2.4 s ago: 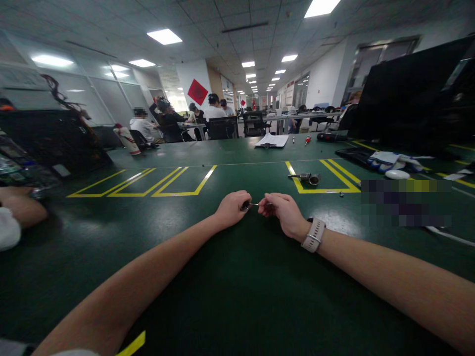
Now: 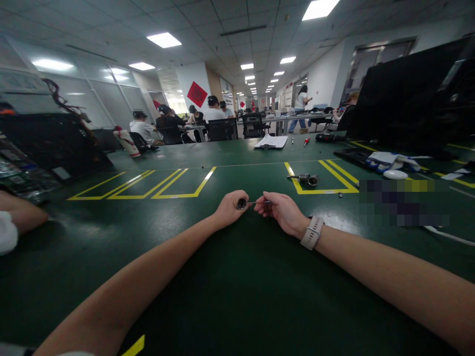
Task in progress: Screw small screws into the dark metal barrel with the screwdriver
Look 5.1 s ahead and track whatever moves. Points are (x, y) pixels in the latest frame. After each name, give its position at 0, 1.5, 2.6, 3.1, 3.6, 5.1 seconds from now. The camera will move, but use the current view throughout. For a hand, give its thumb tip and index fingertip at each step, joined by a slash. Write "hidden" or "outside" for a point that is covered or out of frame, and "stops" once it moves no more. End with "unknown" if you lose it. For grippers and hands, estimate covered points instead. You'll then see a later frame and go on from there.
screwdriver with clear purple handle: (263, 202) (267, 204) (264, 201) (269, 204) (264, 216) (262, 205)
right hand: (263, 192)/(259, 203) (267, 191)/(266, 204) (266, 193)/(263, 202) (258, 201)/(257, 212) (251, 211)/(257, 221) (264, 197)/(262, 209)

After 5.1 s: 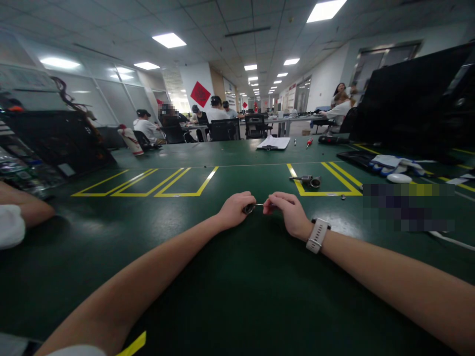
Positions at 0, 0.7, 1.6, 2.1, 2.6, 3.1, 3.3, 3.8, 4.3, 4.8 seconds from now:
dark metal barrel: (249, 209) (248, 207) (246, 202) (232, 187) (225, 184) (235, 195) (248, 209) (263, 219) (275, 236) (278, 241)
screwdriver with clear purple handle: (266, 205) (269, 203) (270, 199) (254, 210) (251, 239) (313, 276) (324, 277) (334, 218) (331, 225) (329, 228)
left hand: (249, 208)/(253, 211) (248, 206)/(252, 210) (250, 203)/(250, 204) (238, 185)/(237, 190) (231, 180)/(231, 185) (250, 194)/(246, 195) (261, 218)/(258, 208) (277, 230)/(275, 212) (280, 247)/(281, 224) (284, 252)/(284, 231)
right hand: (268, 197)/(266, 209) (269, 195)/(266, 204) (273, 191)/(270, 200) (246, 217)/(244, 210) (244, 249)/(233, 246) (307, 287)/(293, 293) (319, 289)/(303, 293) (326, 217)/(315, 220) (320, 221)/(322, 237) (317, 226)/(321, 242)

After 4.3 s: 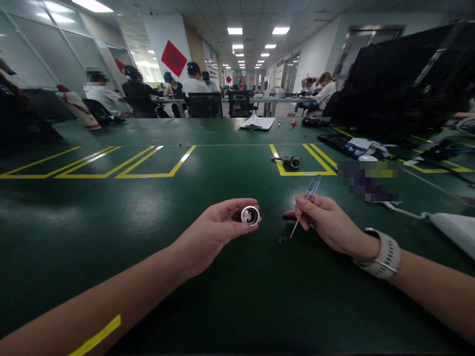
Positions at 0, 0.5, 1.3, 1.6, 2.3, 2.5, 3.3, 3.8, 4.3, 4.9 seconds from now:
dark metal barrel: (249, 216) (251, 221) (252, 222) (254, 225) (254, 231) stops
screwdriver with clear purple handle: (306, 202) (304, 206) (304, 202) (308, 210) (297, 269) (301, 275) (291, 274) (290, 267) (294, 269) (306, 276)
left hand: (253, 226)/(256, 203) (257, 232)/(259, 210) (258, 234)/(260, 213) (258, 237)/(262, 215) (262, 233)/(261, 219) (260, 233)/(262, 219) (261, 232)/(265, 220) (260, 227)/(266, 218) (257, 225)/(263, 216) (260, 229)/(265, 218)
right hand: (296, 199)/(297, 214) (293, 204)/(295, 219) (298, 188)/(298, 207) (296, 212)/(287, 220) (277, 268)/(266, 265) (275, 264)/(265, 264) (278, 262)/(266, 265) (280, 258)/(265, 263) (277, 258)/(271, 262) (281, 268)/(272, 266)

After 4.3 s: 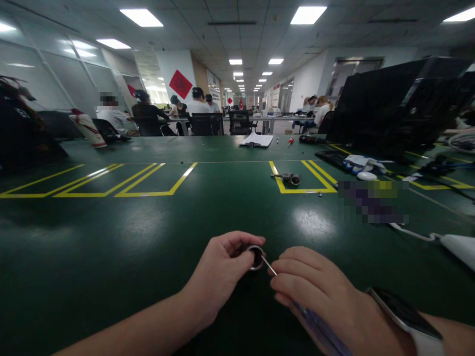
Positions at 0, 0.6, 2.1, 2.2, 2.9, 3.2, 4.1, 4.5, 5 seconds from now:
dark metal barrel: (255, 257) (257, 260) (256, 238) (255, 236) (258, 249) (262, 255) (262, 263) stops
screwdriver with clear purple handle: (303, 311) (317, 321) (308, 239) (310, 241) (341, 321) (319, 307) (318, 327) (319, 332) (333, 322)
left hand: (261, 252)/(267, 241) (264, 258)/(268, 244) (257, 243)/(256, 229) (256, 242)/(256, 229) (265, 257)/(261, 234) (268, 262)/(267, 238) (267, 264)/(271, 247) (267, 262)/(272, 246) (263, 260)/(270, 248)
right hand: (283, 297)/(277, 300) (288, 308)/(278, 306) (296, 238)/(297, 250) (295, 246)/(299, 260) (301, 300)/(293, 301) (289, 294)/(282, 297) (283, 302)/(281, 305) (284, 305)/(281, 308) (297, 304)/(291, 315)

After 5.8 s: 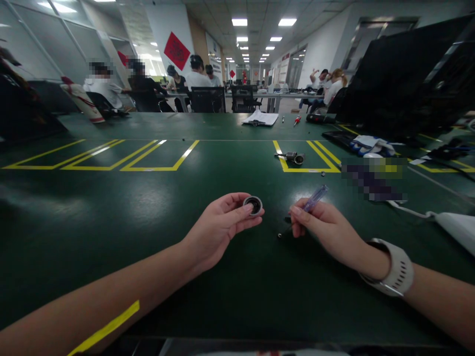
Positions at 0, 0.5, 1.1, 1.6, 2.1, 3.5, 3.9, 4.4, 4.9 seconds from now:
dark metal barrel: (252, 206) (251, 211) (260, 214) (263, 217) (266, 225) (261, 228) stops
screwdriver with clear purple handle: (306, 209) (309, 215) (305, 213) (333, 242) (317, 250) (311, 269) (313, 276) (308, 273) (306, 274)
left hand: (255, 207)/(254, 199) (256, 216)/(255, 202) (265, 216)/(260, 205) (267, 224)/(264, 204) (267, 227)/(273, 214) (262, 226)/(272, 217) (261, 225)/(272, 218) (265, 226)/(270, 217) (266, 229)/(268, 219)
right hand: (291, 210)/(291, 224) (291, 219)/(292, 235) (287, 215)/(290, 232) (307, 237)/(294, 239) (291, 245)/(281, 246) (284, 259)/(279, 261) (284, 263)/(279, 265) (282, 261)/(274, 261) (281, 265)/(273, 264)

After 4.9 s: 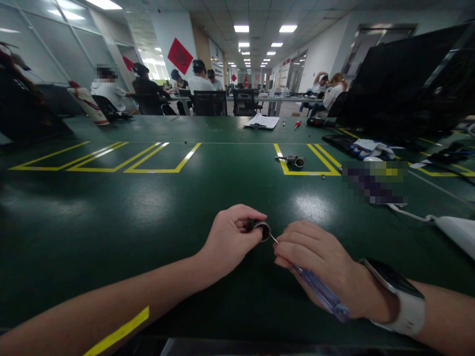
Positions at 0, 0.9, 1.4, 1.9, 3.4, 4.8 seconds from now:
dark metal barrel: (260, 230) (234, 185) (231, 172) (231, 190) (227, 189) (226, 186)
screwdriver with clear purple handle: (306, 275) (355, 164) (298, 142) (267, 181) (258, 189) (257, 188)
left hand: (267, 231)/(269, 221) (246, 197)/(241, 179) (242, 181)/(232, 170) (247, 199)/(242, 194) (237, 187)/(229, 192) (237, 186)/(228, 191)
right hand: (282, 265)/(274, 265) (347, 162)/(349, 168) (286, 136)/(281, 147) (255, 176)/(255, 181) (246, 186)/(240, 191) (246, 186)/(241, 191)

